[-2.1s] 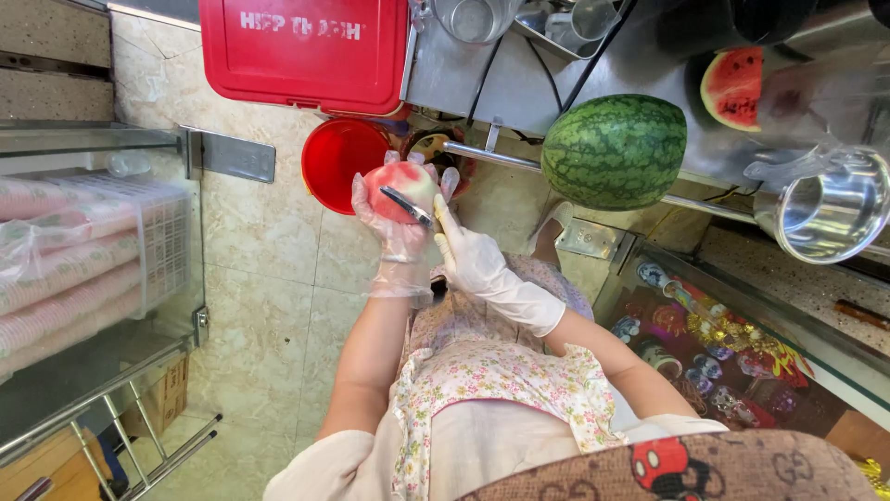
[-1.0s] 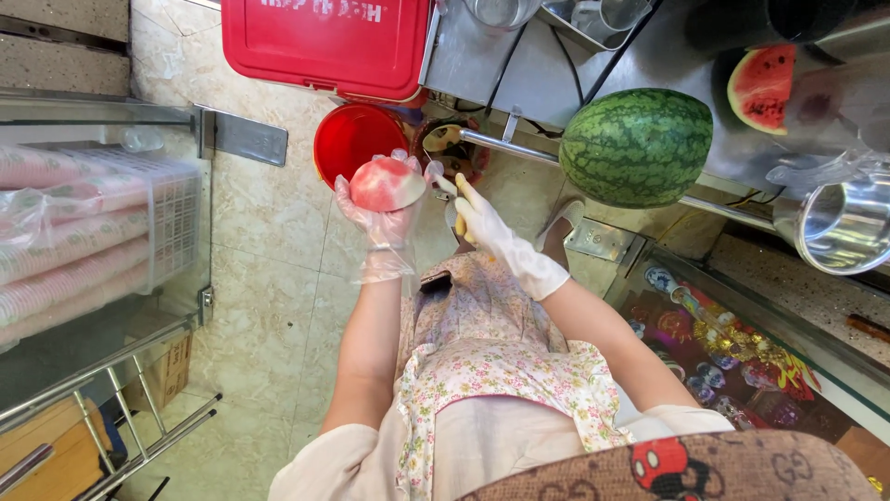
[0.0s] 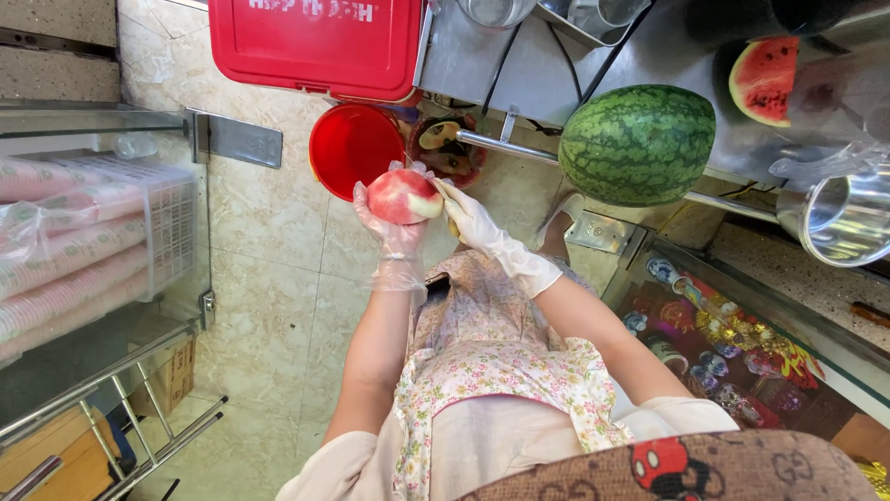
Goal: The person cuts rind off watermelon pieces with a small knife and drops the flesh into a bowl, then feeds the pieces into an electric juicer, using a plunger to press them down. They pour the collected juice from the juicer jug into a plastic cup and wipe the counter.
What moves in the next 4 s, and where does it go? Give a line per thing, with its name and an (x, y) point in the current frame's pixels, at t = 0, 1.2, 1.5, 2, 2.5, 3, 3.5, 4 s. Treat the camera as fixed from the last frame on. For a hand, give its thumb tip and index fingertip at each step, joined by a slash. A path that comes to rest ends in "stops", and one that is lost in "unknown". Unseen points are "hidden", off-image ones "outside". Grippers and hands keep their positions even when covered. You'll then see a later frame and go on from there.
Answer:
small yellow-handled knife: (445, 206) (672, 210) (728, 232) (799, 260) (803, 257) (801, 269) (789, 254) (855, 285)
round peeled watermelon piece: (403, 196) (599, 205) (795, 220) (790, 226) (786, 221) (801, 224) (820, 231) hidden
left hand: (355, 184)/(393, 165) (593, 180)/(588, 158) (808, 185)/(796, 176) (803, 190)/(795, 210) (805, 183)/(799, 201) (822, 181)/(808, 195) (851, 194)/(812, 214) (717, 154)/(750, 121)
right hand: (445, 197)/(435, 177) (650, 232)/(646, 191) (837, 314)/(845, 265) (823, 260)/(805, 234) (820, 257)/(798, 263) (807, 274)/(831, 244) (803, 254)/(783, 260) (836, 274)/(863, 266)

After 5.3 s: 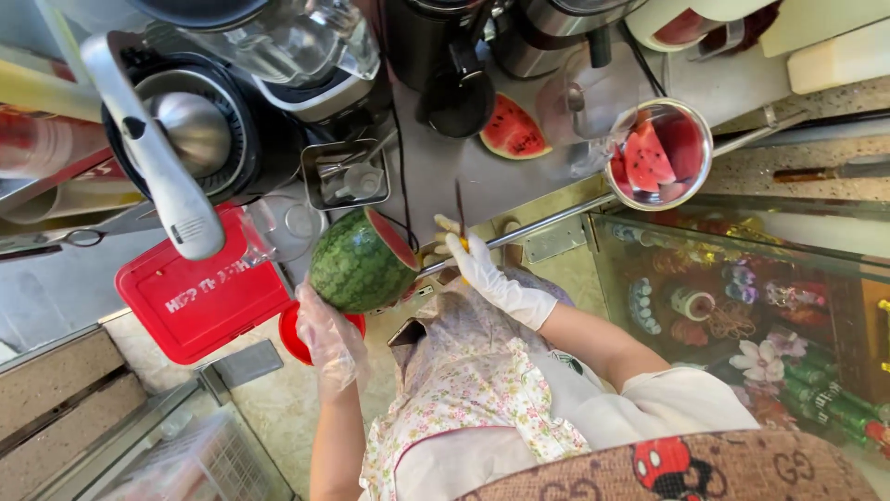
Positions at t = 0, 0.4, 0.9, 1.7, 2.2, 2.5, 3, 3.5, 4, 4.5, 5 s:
small yellow-handled knife: (462, 230) (565, 231) (573, 233) (465, 338) (429, 335) (416, 339) (423, 328) (434, 302) (418, 351) (430, 334) (428, 323)
watermelon wedge: (512, 129) (512, 129) (510, 144) (434, 334) (415, 347) (411, 351) (416, 355) (410, 365) (386, 355) (398, 357) (403, 364)
large green watermelon with cut end: (363, 260) (311, 304) stops
left hand: (304, 287)/(325, 265) (497, 220)/(510, 187) (496, 136)/(503, 119) (405, 324)/(423, 300) (386, 341)/(397, 314) (377, 347)/(384, 320) (393, 339)/(405, 316) (383, 346)/(417, 325) (358, 362)/(377, 322) (365, 356)/(394, 323) (372, 351)/(403, 329)
right hand: (449, 238)/(441, 221) (551, 231)/(545, 214) (564, 237)/(558, 222) (484, 342)/(453, 312) (446, 339)/(419, 322) (432, 340)/(405, 332) (437, 331)/(420, 324) (434, 294)/(439, 299) (432, 354)/(408, 331) (433, 335)/(415, 326) (420, 316)/(413, 330)

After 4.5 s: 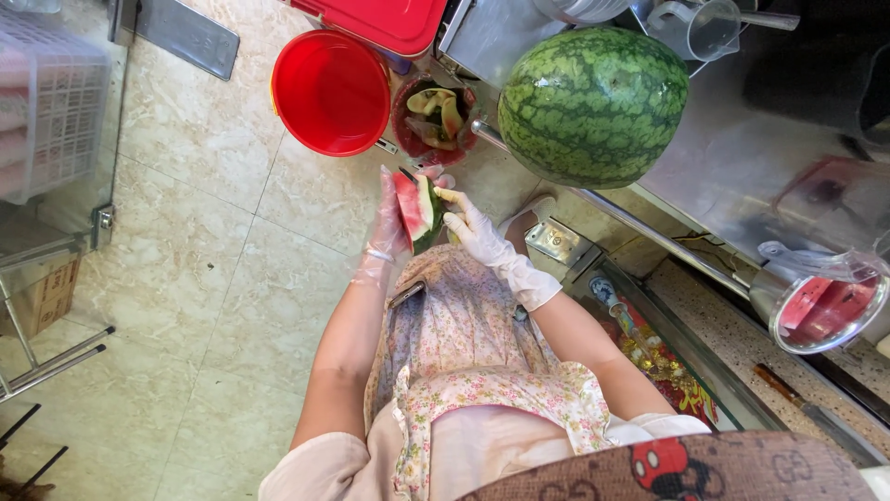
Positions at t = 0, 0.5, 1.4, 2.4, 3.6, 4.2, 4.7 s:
small yellow-handled knife: (444, 214) (456, 206) (423, 197) (451, 206) (429, 196) (449, 183) (423, 199)
watermelon wedge: (417, 210) (406, 217) (406, 184) (398, 203) (397, 179) (388, 183) (395, 169)
left hand: (379, 170)/(434, 171) (386, 171)/(426, 182) (360, 157)/(397, 144) (360, 164)/(396, 164) (349, 160)/(390, 150) (344, 165)/(384, 155) (347, 166)/(382, 138)
right hand: (447, 219)/(438, 192) (459, 192)/(434, 195) (433, 217)/(431, 189) (457, 197)/(438, 185) (435, 210)/(437, 173) (459, 175)/(446, 164) (429, 213)/(439, 171)

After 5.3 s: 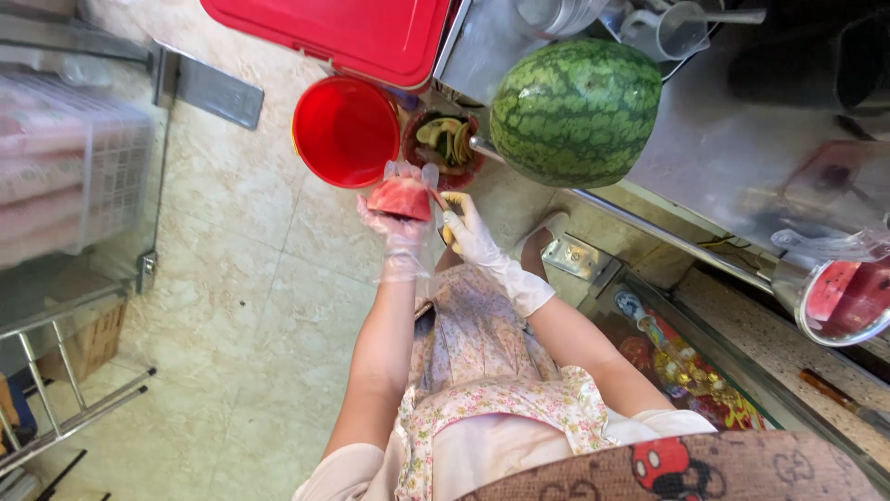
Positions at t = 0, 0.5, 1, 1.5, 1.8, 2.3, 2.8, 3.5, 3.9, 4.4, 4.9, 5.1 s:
small yellow-handled knife: (444, 206) (488, 200) (743, 290) (744, 298) (721, 279) (727, 264) (725, 275) (760, 293) (754, 300) (699, 366) (718, 218) (691, 116)
watermelon wedge: (399, 199) (431, 234) (740, 290) (820, 296) (793, 269) (796, 262) (764, 238) hidden hidden hidden hidden hidden
round stainless steel bowl: (841, 295) (841, 295) (841, 295) (841, 295) (841, 295) (841, 295) (841, 295) (841, 295) (778, 264) (736, 351) (661, 247) (594, 236)
left hand: (356, 193)/(388, 164) (372, 195)/(445, 197) (777, 218)/(783, 262) (870, 270)/(855, 282) (839, 246)/(826, 249) (842, 235)/(828, 244) (790, 216)/(782, 205) (819, 271)/(819, 239) (692, 244)/(683, 230) (734, 305)/(698, 286) (594, 220)/(586, 222) (533, 216)/(530, 215)
right hand: (446, 214)/(443, 199) (491, 236)/(489, 200) (771, 326)/(795, 288) (763, 323)/(792, 299) (753, 294)/(798, 275) (753, 289)/(711, 295) (739, 298)/(767, 278) (774, 307)/(775, 290) (757, 289)/(754, 287) (679, 363)/(682, 363) (735, 254)/(779, 221) (700, 151)/(743, 106)

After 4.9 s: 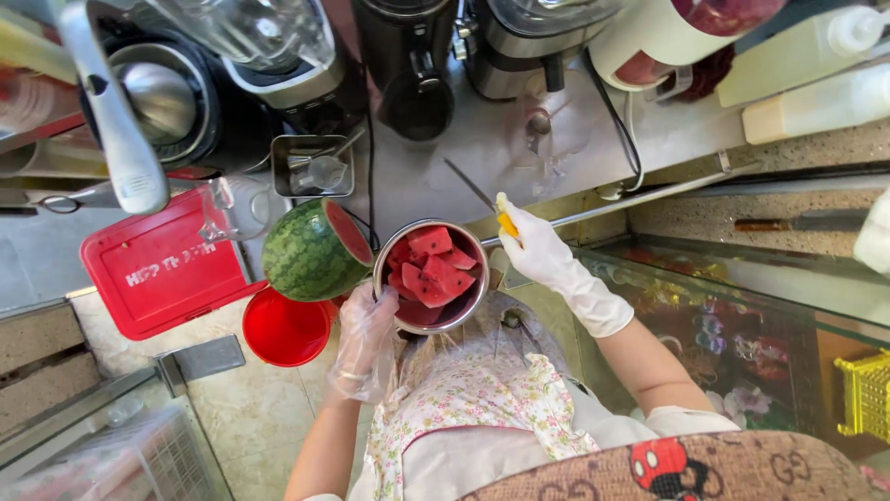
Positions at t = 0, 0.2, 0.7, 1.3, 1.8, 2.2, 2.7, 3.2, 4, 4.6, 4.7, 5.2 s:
small yellow-handled knife: (494, 207) (428, 171) (352, 156) (436, 185) stops
round stainless steel bowl: (431, 276) (412, 293) (421, 283) (398, 236) (367, 236) (411, 252) (405, 233) (441, 258) stops
dark maroon cloth: (706, 72) (706, 72) (706, 72) (583, 192) (515, 258) (425, 186) (465, 203) stops
clear plastic measuring jug: (236, 209) (236, 209) (236, 209) (236, 209) (236, 209) (236, 209) (236, 209) (236, 209) (259, 344) (268, 357) (269, 359) (275, 367)
left hand: (392, 291)/(396, 292) (380, 309)/(382, 308) (386, 309)/(390, 307) (374, 281)/(371, 275) (361, 284)/(356, 272) (399, 289)/(403, 285) (404, 275)/(405, 274) (257, 423)/(254, 413) (250, 468)/(254, 458) outside outside outside/(261, 495)
right hand: (504, 227)/(509, 187) (430, 192)/(420, 156) (396, 180)/(392, 136) (685, 100)/(696, 69) (541, 234)/(532, 213) (437, 207)/(435, 197) (473, 259)/(470, 250) (244, 357)/(247, 334) (286, 370)/(290, 363) (299, 339)/(312, 331) (301, 338)/(313, 329) (302, 380)/(307, 371)

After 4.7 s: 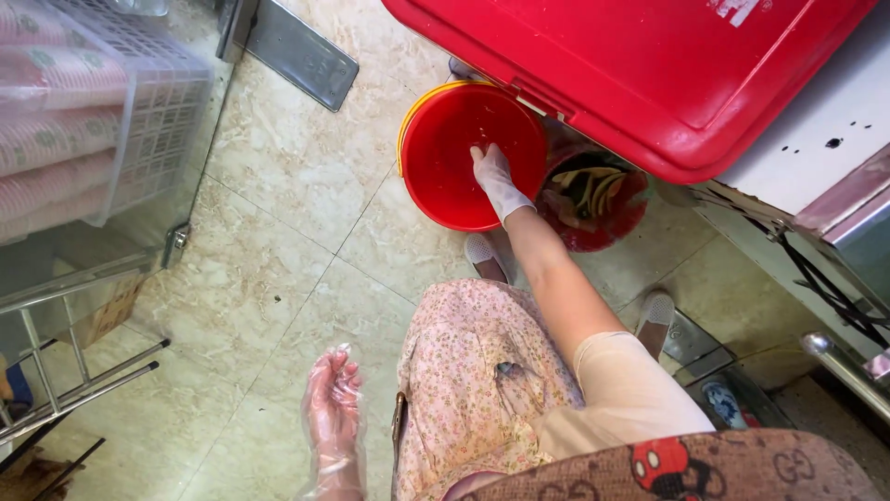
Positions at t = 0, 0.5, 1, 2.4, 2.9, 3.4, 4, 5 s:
clear plastic measuring jug: (528, 210) (482, 194) outside outside outside outside outside outside
left hand: (324, 368)/(327, 356) (357, 347)/(363, 327) outside outside outside outside outside outside
right hand: (473, 150)/(488, 153) (488, 240)/(496, 232) outside outside outside outside outside outside

